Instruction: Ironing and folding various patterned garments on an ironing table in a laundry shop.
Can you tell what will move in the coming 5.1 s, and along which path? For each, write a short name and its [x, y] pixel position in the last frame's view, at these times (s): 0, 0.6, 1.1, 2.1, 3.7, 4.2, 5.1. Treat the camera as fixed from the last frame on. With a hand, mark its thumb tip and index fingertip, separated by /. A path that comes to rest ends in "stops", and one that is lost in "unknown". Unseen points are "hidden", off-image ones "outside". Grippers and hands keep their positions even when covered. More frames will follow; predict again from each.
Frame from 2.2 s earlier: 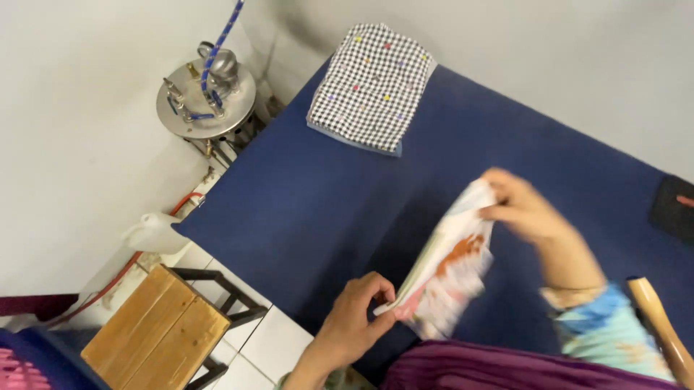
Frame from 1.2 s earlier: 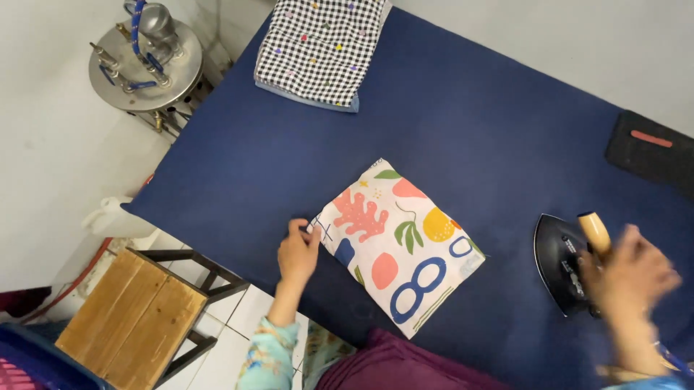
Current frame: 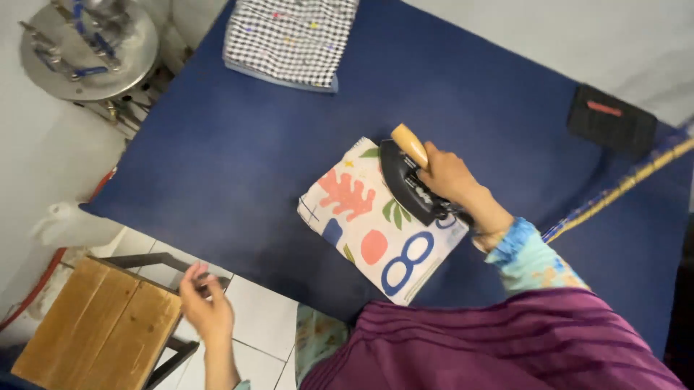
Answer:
white cloth with colorful leaf print: [380, 224] [391, 228] [360, 192] outside hidden hidden [327, 70]
black steam iron with wooden handle: [415, 179] [504, 207] stops
left hand: [208, 279]/[197, 264] [378, 279]/[380, 273] [288, 169]/[292, 160] [369, 25]/outside unknown
right hand: [424, 171]/[428, 160] [472, 206]/[482, 186] [414, 159]/[410, 124] [428, 94]/[443, 86] outside outside outside

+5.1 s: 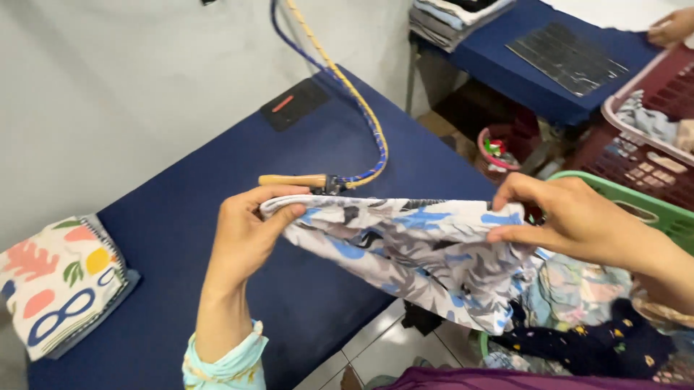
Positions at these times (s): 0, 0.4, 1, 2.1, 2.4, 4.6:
white pants with blue, gray and black pattern: [418, 249] [388, 267] [444, 287] [361, 323] [364, 303] [292, 170]
left hand: [309, 205]/[311, 193] [309, 194]/[321, 185] [418, 236]/[423, 203] [288, 282]/[294, 264] [248, 294]/[247, 274] [91, 191]/[117, 170]
right hand: [492, 242]/[496, 213] [457, 316]/[436, 258] [422, 240]/[399, 230] [420, 350]/[418, 357] [472, 276]/[472, 269] [487, 210]/[469, 189]

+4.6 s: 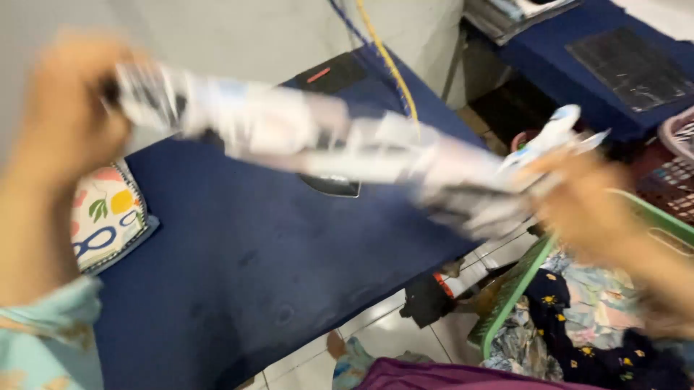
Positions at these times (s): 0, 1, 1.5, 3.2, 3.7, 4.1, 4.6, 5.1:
black steam iron with wooden handle: [331, 184] [318, 138] [328, 134] stops
white pants with blue, gray and black pattern: [336, 141] [293, 270] [300, 266] [294, 256] [189, 210] [237, 268] stops
left hand: [138, 132]/[165, 114] [245, 332]/[245, 349] unknown
right hand: [528, 212]/[514, 187] [332, 149]/[327, 141] [455, 172]/[461, 176] [452, 172]/[456, 168] [373, 117]/[367, 110] [390, 187]/[384, 183] [344, 221]/[339, 226] [353, 140]/[350, 111]

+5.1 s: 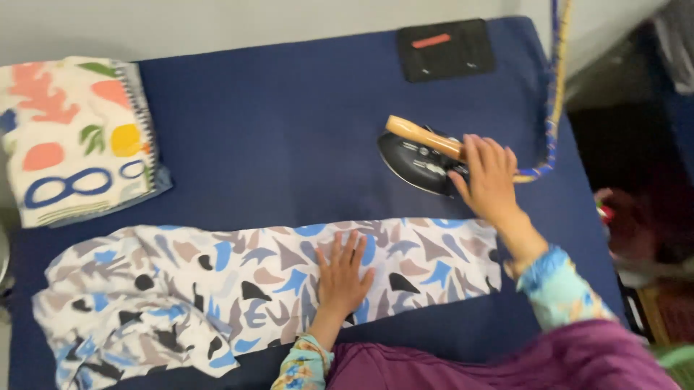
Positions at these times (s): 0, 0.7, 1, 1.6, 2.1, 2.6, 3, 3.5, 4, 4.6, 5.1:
black steam iron with wooden handle: [428, 157] [453, 273] [435, 244] [286, 332] [198, 308] [218, 279] [379, 185] [394, 146] stops
white pants with blue, gray and black pattern: [260, 287] [256, 293] [270, 291] [254, 278] [259, 311] [254, 311] [268, 295] [220, 310] [295, 274] [285, 275] [274, 273]
left hand: [373, 269]/[365, 236] [346, 268]/[350, 245] [260, 358]/[254, 350] [207, 359]/[207, 353] [214, 358]/[218, 352] [214, 363]/[205, 363] [233, 352]/[210, 351] [220, 370]/[227, 359] [232, 357]/[241, 339] [169, 348]/[171, 337] [190, 335]/[191, 335]
right hand: [449, 173]/[466, 137] [476, 279]/[468, 268] [456, 241]/[445, 217] [300, 324]/[278, 330] [195, 315]/[177, 304] [224, 263]/[210, 249] [394, 177]/[395, 161] [237, 323]/[221, 316] [512, 245]/[511, 239] [518, 230]/[522, 237] [473, 278]/[477, 267]

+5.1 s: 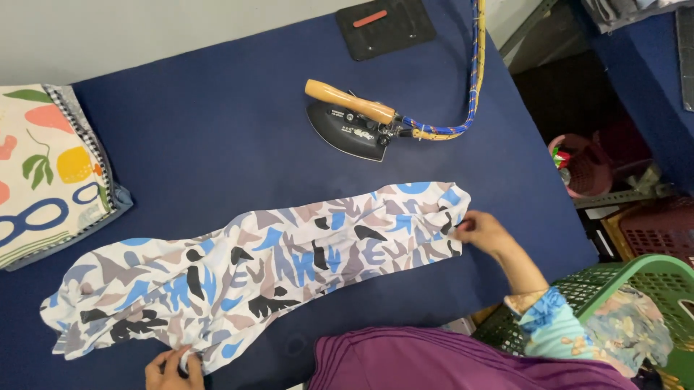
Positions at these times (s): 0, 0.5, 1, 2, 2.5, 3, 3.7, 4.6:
white pants with blue, gray and black pattern: [260, 271] [260, 271] [263, 271] [276, 255] [280, 255] [274, 277] [240, 283] [254, 284]
left hand: [186, 351]/[188, 351] [161, 353]/[164, 340] [163, 355]/[166, 343] [144, 351]/[143, 343] [118, 362]/[122, 346] outside outside [284, 224]/[282, 220]
right hand: [453, 237]/[455, 226] [437, 215]/[434, 203] [418, 184]/[407, 181] [482, 170]/[462, 167] [494, 230]/[493, 217] [475, 131]/[467, 110] [449, 218]/[435, 222] [365, 116]/[353, 91]

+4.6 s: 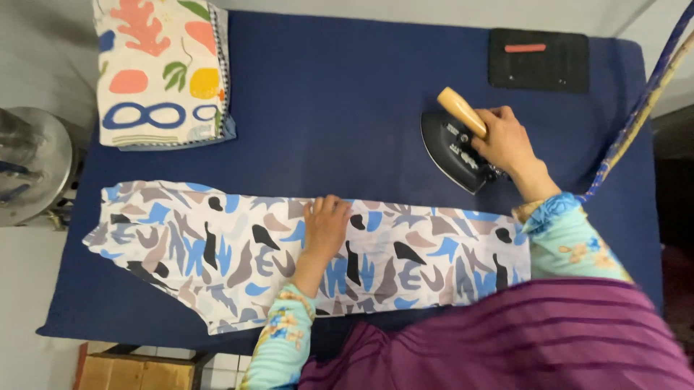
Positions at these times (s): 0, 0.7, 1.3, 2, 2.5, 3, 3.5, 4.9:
black steam iron with wooden handle: [462, 144] [501, 247] [375, 272] [259, 242] [155, 285] [185, 283] [324, 246] [547, 229]
white pants with blue, gray and black pattern: [298, 255] [282, 261] [301, 260] [275, 272] [269, 259] [271, 241] [274, 266] [268, 248]
left hand: [349, 213]/[349, 208] [353, 215]/[351, 211] [222, 330]/[208, 334] [113, 253]/[105, 267] [100, 269]/[106, 273] [113, 349]/[76, 341] [149, 314]/[119, 292] [292, 254]/[292, 241]
right hand: [472, 143]/[472, 114] [525, 258]/[532, 248] [404, 268]/[404, 258] [292, 230]/[291, 218] [190, 273]/[181, 267] [223, 281]/[209, 260] [350, 246]/[342, 224] [347, 282]/[357, 244]

